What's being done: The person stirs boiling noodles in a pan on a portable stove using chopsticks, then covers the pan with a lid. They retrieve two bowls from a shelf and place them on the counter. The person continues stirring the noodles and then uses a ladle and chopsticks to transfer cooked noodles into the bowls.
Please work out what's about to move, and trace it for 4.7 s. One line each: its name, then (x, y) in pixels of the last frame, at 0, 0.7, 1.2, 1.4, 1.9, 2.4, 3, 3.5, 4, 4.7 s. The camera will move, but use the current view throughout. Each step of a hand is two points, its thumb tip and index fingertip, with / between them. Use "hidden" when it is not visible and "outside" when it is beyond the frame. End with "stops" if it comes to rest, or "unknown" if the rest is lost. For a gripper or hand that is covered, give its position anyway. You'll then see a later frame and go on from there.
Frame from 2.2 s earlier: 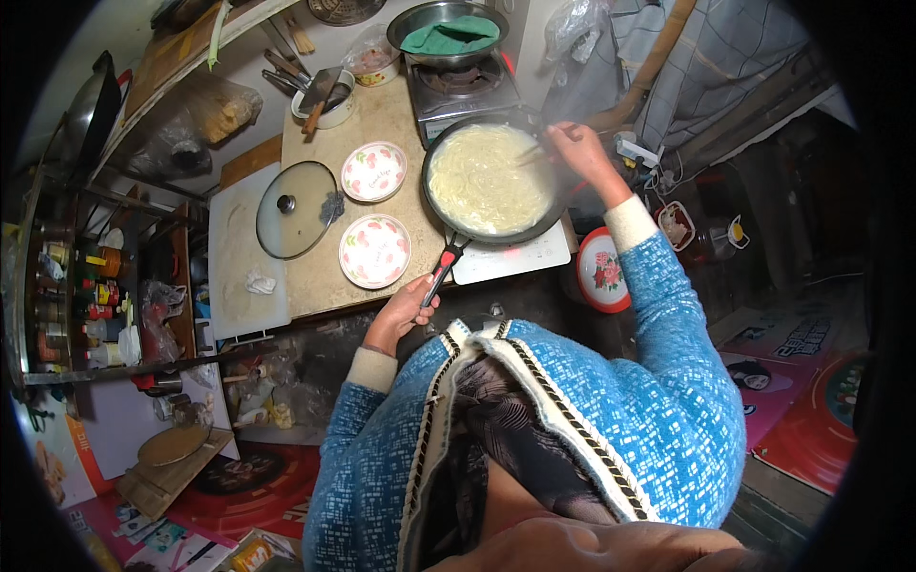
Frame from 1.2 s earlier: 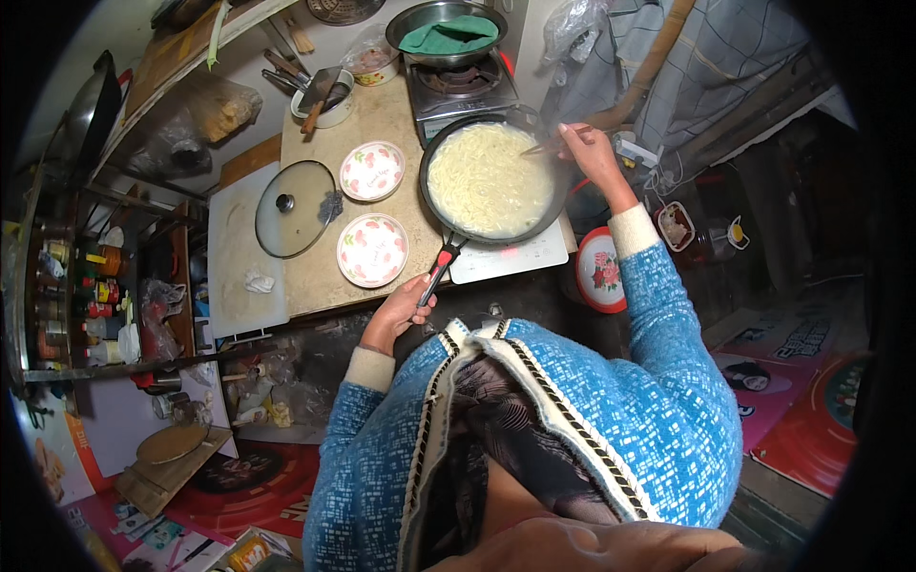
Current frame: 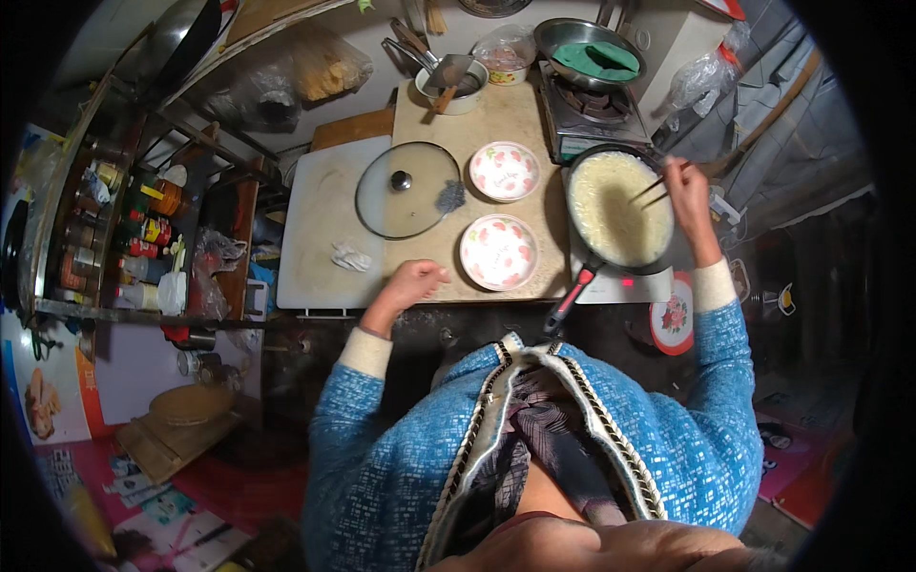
pair of red-brown chopsticks: (660, 186) (480, 96) (460, 127) (461, 136) (484, 149) (448, 181) (430, 197) (412, 173) (423, 160) (425, 160)
cleaver with wooden handle: (449, 80) (449, 80) (454, 82) (452, 80) (493, 82) (481, 123) (473, 133) (469, 126) stops
left hand: (444, 270)/(446, 280) (367, 178)/(364, 185) (362, 147)/(364, 146) (371, 125)/(372, 118) (398, 72)/(398, 57) (406, 57)/(413, 51) (410, 59)/(415, 56) (402, 57)/(404, 56) (418, 53)/(421, 48) (411, 65)/(418, 56)
right hand: (665, 161)/(664, 175) (470, 96)/(481, 103) (435, 111)/(445, 120) (437, 105)/(441, 115) (493, 105)/(485, 118) (466, 147)/(459, 155) (439, 165)/(445, 170) (408, 148)/(407, 150) (413, 142)/(408, 145) (416, 142)/(411, 145)

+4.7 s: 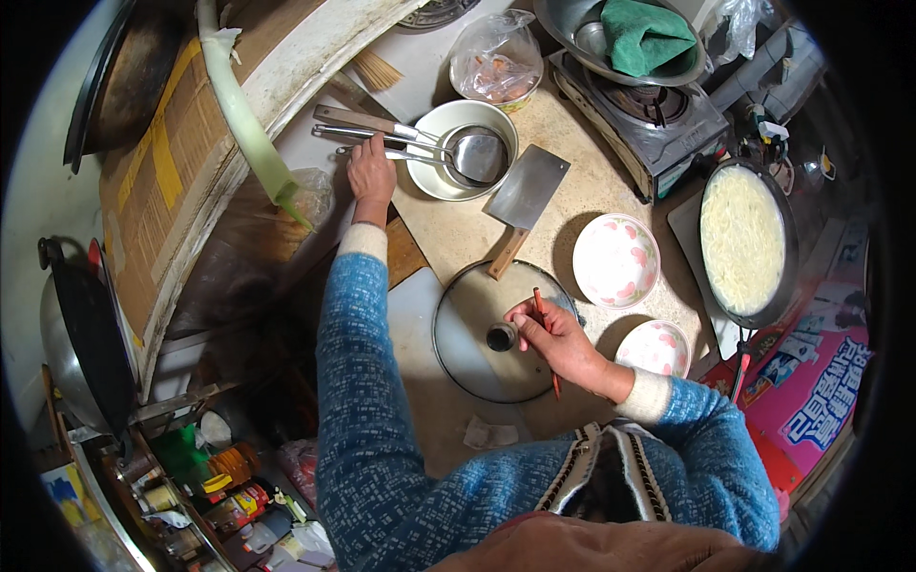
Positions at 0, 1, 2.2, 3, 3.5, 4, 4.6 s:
pair of red-brown chopsticks: (547, 343) (549, 418) (841, 332) (783, 239) (777, 208) (758, 193) (746, 251)
steel ladle: (417, 153) (400, 189) (763, 441) (745, 380) (731, 393) (727, 390) (725, 386)
left hand: (381, 152)/(381, 134) (399, 178)/(379, 167) (619, 422)/(631, 421) (712, 400)/(709, 392) (709, 405)/(708, 400) stops
right hand: (517, 320)/(509, 323) (517, 398)/(510, 400) (854, 337)/(845, 327) (790, 227)/(778, 232) (781, 186)/(773, 198) (755, 170)/(748, 175) (752, 243)/(740, 238)

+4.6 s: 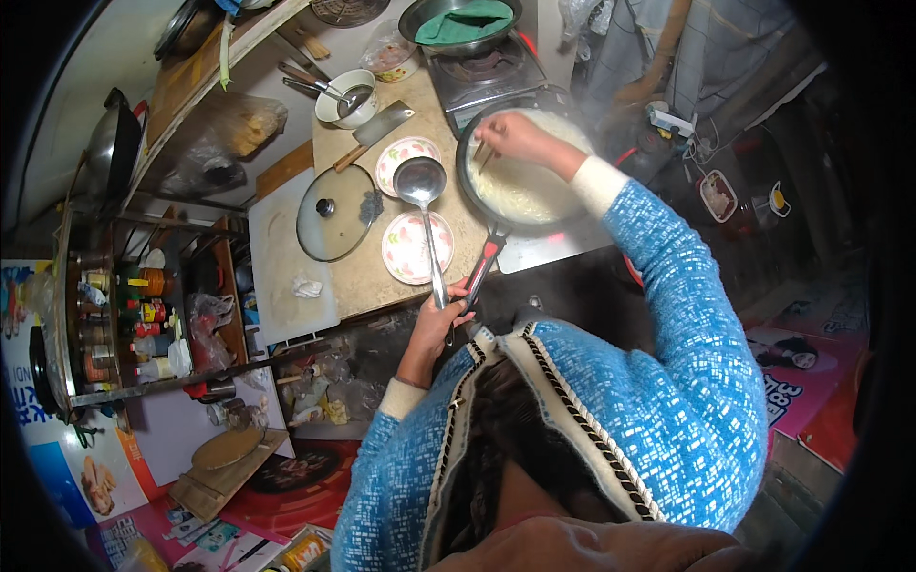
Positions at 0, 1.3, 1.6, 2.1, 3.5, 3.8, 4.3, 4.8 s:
pair of red-brown chopsticks: (487, 144) (593, 182) (584, 152) (514, 185) (544, 183) (540, 207) (557, 147) (577, 142)
steel ladle: (429, 235) (449, 231) stops
right hand: (482, 132)/(487, 137) (585, 181)/(585, 179) (583, 149)/(577, 149) (513, 197)/(508, 193) (551, 195)/(544, 188) (540, 212)/(532, 207) (552, 144)/(552, 144) (575, 131)/(573, 140)

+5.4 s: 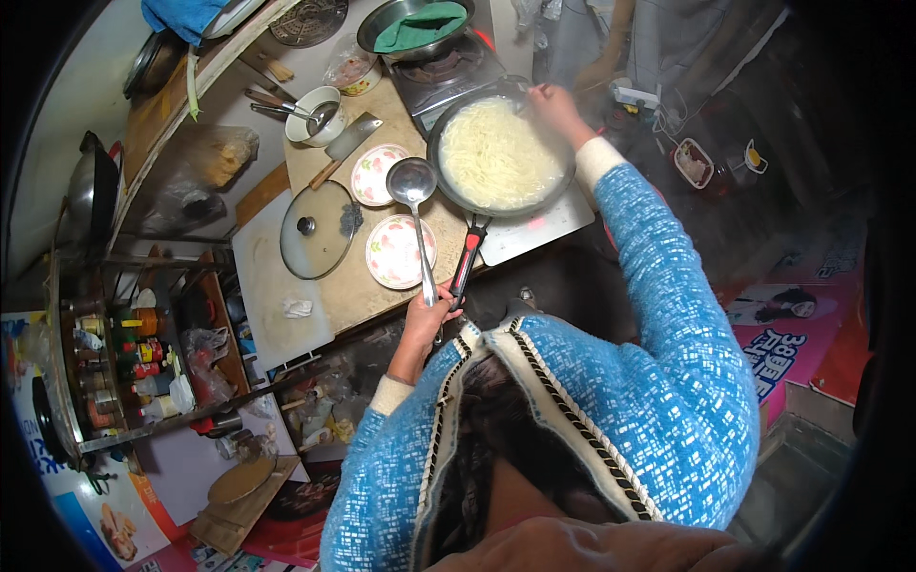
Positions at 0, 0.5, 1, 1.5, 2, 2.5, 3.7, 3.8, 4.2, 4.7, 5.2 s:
pair of red-brown chopsticks: (531, 103) (492, 80) (475, 83) (475, 109) (479, 138) (499, 143) (554, 154) (558, 156) (570, 115) (536, 103) (498, 109)
right hand: (530, 88)/(533, 97) (485, 59)/(497, 71) (461, 73)/(472, 78) (456, 96)/(466, 96) (472, 131)/(476, 131) (493, 146)/(494, 145) (542, 156)/(540, 154) (539, 162)/(539, 160) (562, 108)/(565, 110) (528, 92)/(531, 103) (486, 95)/(495, 106)

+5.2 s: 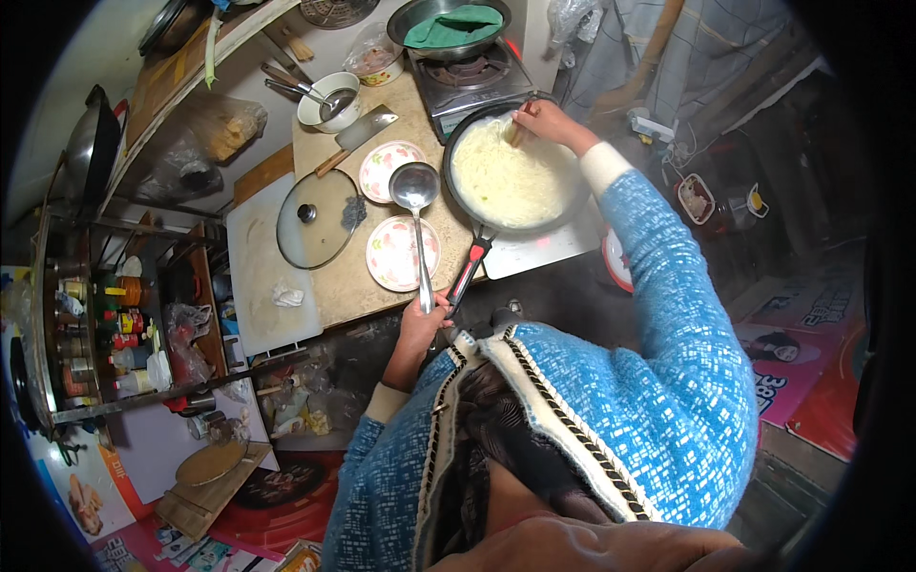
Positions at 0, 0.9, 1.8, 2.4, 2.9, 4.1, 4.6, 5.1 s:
pair of red-brown chopsticks: (521, 123) (509, 149) (512, 170) (546, 170) (583, 145) (537, 134) (517, 124) (469, 107)
right hand: (511, 107)/(518, 119) (496, 147)/(500, 147) (503, 174)/(502, 169) (536, 174)/(535, 170) (581, 141)/(580, 142) (528, 108)/(534, 123) (501, 103)/(511, 107) (481, 118)/(487, 117)

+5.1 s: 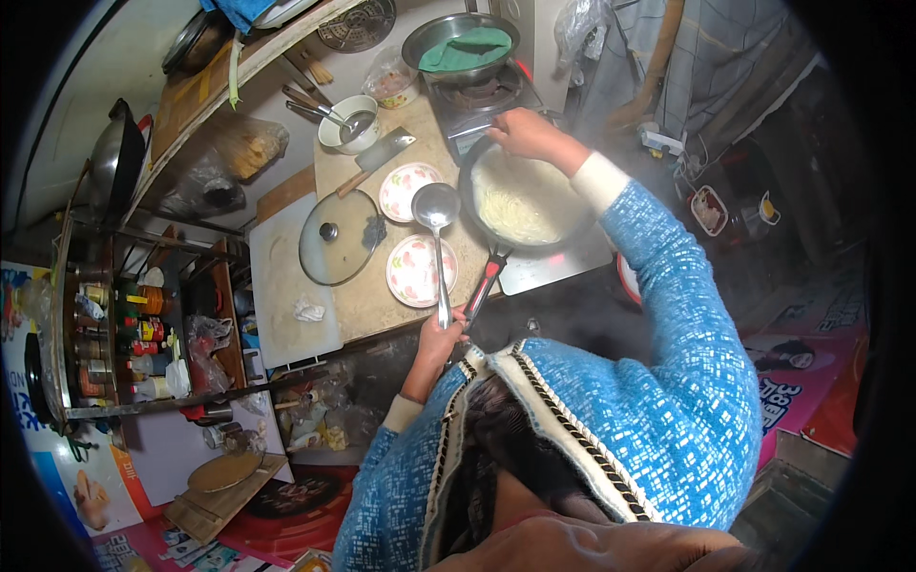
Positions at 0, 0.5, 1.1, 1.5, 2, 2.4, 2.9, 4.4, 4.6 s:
pair of red-brown chopsticks: (482, 129) (498, 182) (529, 200) (555, 194) (536, 141) (573, 151) (579, 180) (576, 208) (580, 221)
steel ladle: (439, 259) (443, 256) (447, 253) (449, 253) (446, 254) (448, 255) (449, 254) (394, 254) (400, 247)
left hand: (462, 323)/(463, 319) (463, 322)/(463, 319) (464, 321)/(461, 319) (464, 322)/(461, 318) (462, 321)/(462, 318) (462, 322)/(461, 319) (463, 321)/(462, 318) (417, 296)/(412, 297) (419, 291)/(414, 290)
right hand: (494, 140)/(500, 138) (498, 175)/(499, 174) (525, 204)/(523, 200) (551, 197)/(550, 194) (527, 133)/(530, 140) (567, 139)/(572, 144) (576, 166)/(579, 175) (600, 212)/(591, 202) (603, 225)/(595, 215)

